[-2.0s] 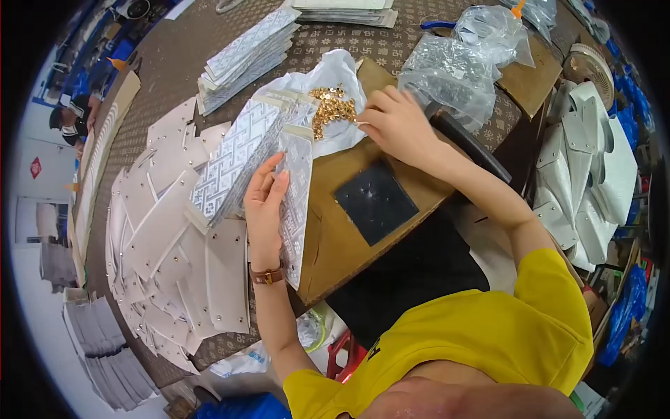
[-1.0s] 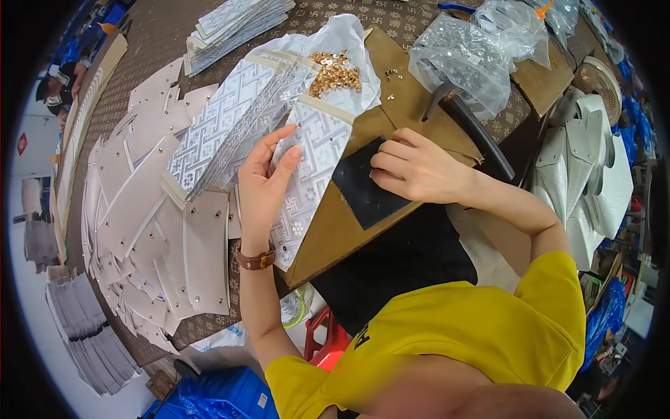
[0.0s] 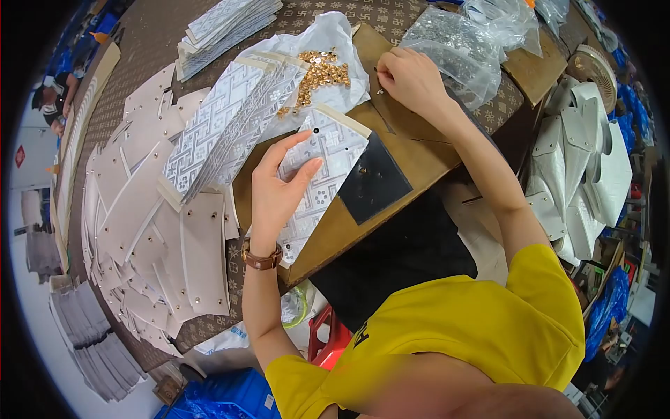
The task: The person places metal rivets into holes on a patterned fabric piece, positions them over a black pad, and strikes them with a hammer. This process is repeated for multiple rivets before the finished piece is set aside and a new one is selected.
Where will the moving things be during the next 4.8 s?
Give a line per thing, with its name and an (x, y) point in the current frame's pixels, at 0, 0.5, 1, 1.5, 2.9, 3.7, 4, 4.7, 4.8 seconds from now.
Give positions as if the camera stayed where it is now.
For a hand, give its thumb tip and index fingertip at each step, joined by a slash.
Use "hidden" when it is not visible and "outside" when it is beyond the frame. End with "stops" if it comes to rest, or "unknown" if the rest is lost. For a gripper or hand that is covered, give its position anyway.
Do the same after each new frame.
patterned fabric piece with cream face: (316, 180) (313, 176) (324, 186) (325, 197) stops
hammer with dark handle: (476, 126) (476, 126) (476, 126) (476, 126) (476, 126) (476, 126) (463, 117) (457, 119) (463, 108)
left hand: (318, 164)/(307, 136) (310, 158)/(298, 132) (332, 173)/(322, 139) (339, 181)/(333, 148) (338, 186)/(332, 149) (341, 183)/(337, 151) (341, 184)/(337, 152) (339, 182)/(335, 150) (336, 180)/(331, 145)
right hand: (383, 71)/(384, 69) (385, 193)/(382, 186) (394, 188)/(391, 181) (396, 172)/(396, 166) (376, 169)/(375, 163) (403, 158)/(395, 148) (467, 118)/(474, 109) (449, 132)/(454, 124) (464, 118)/(469, 109)

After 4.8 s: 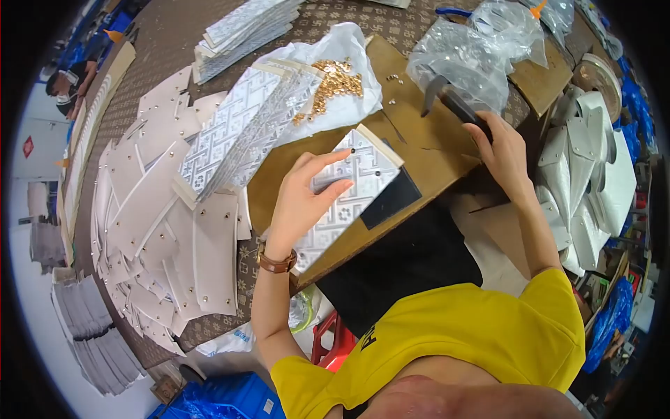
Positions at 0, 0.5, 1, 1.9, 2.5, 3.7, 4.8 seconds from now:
patterned fabric piece with cream face: (335, 199) (275, 186) (289, 151) (162, 180) stops
patterned fabric piece with cream face: (224, 130) (224, 130) (224, 130) (252, 109) (263, 119) (218, 172) (335, 206)
left hand: (348, 186)/(344, 151) (271, 152)/(313, 161) (281, 154)/(280, 135) (244, 128)/(226, 106) (233, 129)/(218, 117) (163, 200)/(204, 138) (355, 212)/(366, 186)
right hand: (471, 128)/(477, 120) (293, 124)/(297, 125) (317, 64)/(314, 80) (312, 79)/(304, 94) (313, 81)/(308, 91) (354, 143)/(352, 137) (403, 179)/(401, 170)

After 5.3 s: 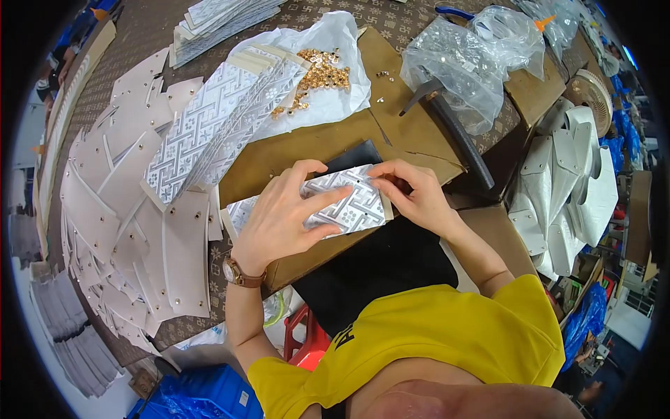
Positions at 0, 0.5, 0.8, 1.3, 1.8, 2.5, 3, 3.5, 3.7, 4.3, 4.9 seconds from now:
patterned fabric piece with cream face: (311, 206) (310, 207) (306, 207) (306, 207) (306, 208) (306, 210) (306, 210) (307, 209) (306, 210) (247, 188) (274, 170)
hammer with dark handle: (455, 131) (455, 131) (455, 131) (455, 131) (455, 131) (455, 131) (453, 125) (518, 230) (418, 183) (461, 137) (461, 137)
right hand: (374, 186)/(372, 175) (374, 172)/(370, 164) (348, 83)/(348, 78) (391, 89)/(390, 87) (382, 72)/(383, 69) (373, 191)/(363, 186) (459, 134)/(465, 124) (447, 231)/(439, 224) (445, 173)/(451, 173) (402, 109)/(404, 102) (353, 118)/(353, 110)

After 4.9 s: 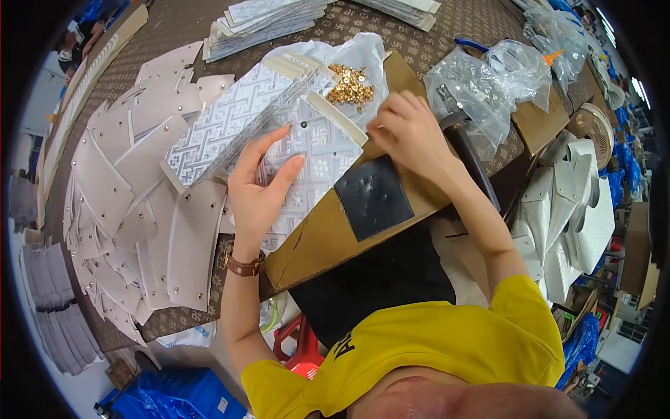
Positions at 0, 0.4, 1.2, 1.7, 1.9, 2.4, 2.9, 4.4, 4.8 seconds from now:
patterned fabric piece with cream face: (300, 168) (316, 180) (325, 192) (328, 192) (328, 191) (323, 192) (322, 195) (327, 191) (285, 194)
small gold rivet: (366, 131) (373, 190) hidden hidden hidden hidden hidden hidden hidden
left hand: (299, 161)/(286, 129) (324, 173)/(317, 143) (349, 226)/(363, 193) (347, 218)/(362, 197) (346, 218)/(362, 197) (347, 219)/(361, 198) (347, 217)/(361, 198) (318, 192)/(320, 173) (255, 153)/(308, 145)
right hand: (376, 132)/(377, 124) (394, 184)/(390, 176) (386, 182)/(380, 166) (393, 173)/(385, 160) (413, 113)/(414, 107) (400, 149)/(401, 143) (385, 196)/(378, 192) (475, 153)/(477, 145) (337, 137)/(328, 123)

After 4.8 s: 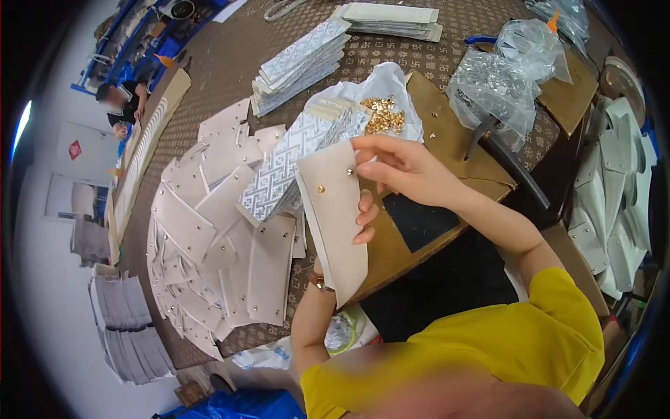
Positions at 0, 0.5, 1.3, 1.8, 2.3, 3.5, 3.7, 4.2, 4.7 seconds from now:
patterned fabric piece with cream face: (335, 218) (379, 227) (290, 210) (304, 203) (369, 204) (387, 228) (385, 226) (380, 230) (380, 231)
left hand: (309, 189)/(349, 176) (322, 199)/(334, 171) (277, 194)/(279, 173) (287, 198)/(289, 195) (350, 196)/(341, 183) (400, 229)/(409, 213) stops
right hand: (364, 167)/(357, 157) (377, 140)/(381, 148) (405, 135)/(406, 133) (432, 204)/(432, 196) (427, 200)/(427, 193) (429, 194)/(429, 188) (434, 169)/(432, 162) (437, 125)/(437, 123) (425, 204)/(419, 200)

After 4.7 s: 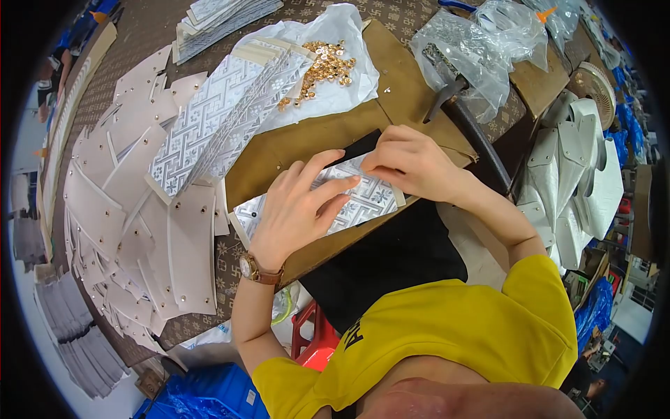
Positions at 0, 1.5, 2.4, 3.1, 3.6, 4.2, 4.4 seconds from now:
patterned fabric piece with cream face: (319, 202) (300, 173) (293, 167) (321, 184) (322, 184) (326, 172) (324, 179)
left hand: (339, 199)/(351, 184) (307, 169)/(300, 149) (287, 154)/(278, 138) (326, 177)/(320, 153) (334, 183)/(332, 157) (344, 203)/(354, 172) (344, 209)/(359, 184)
right hand: (377, 171)/(371, 166) (434, 94)/(440, 86) (379, 175)/(375, 169) (390, 71)/(390, 66) (387, 146)/(382, 141) (382, 139)/(375, 132) (389, 149)/(384, 144)

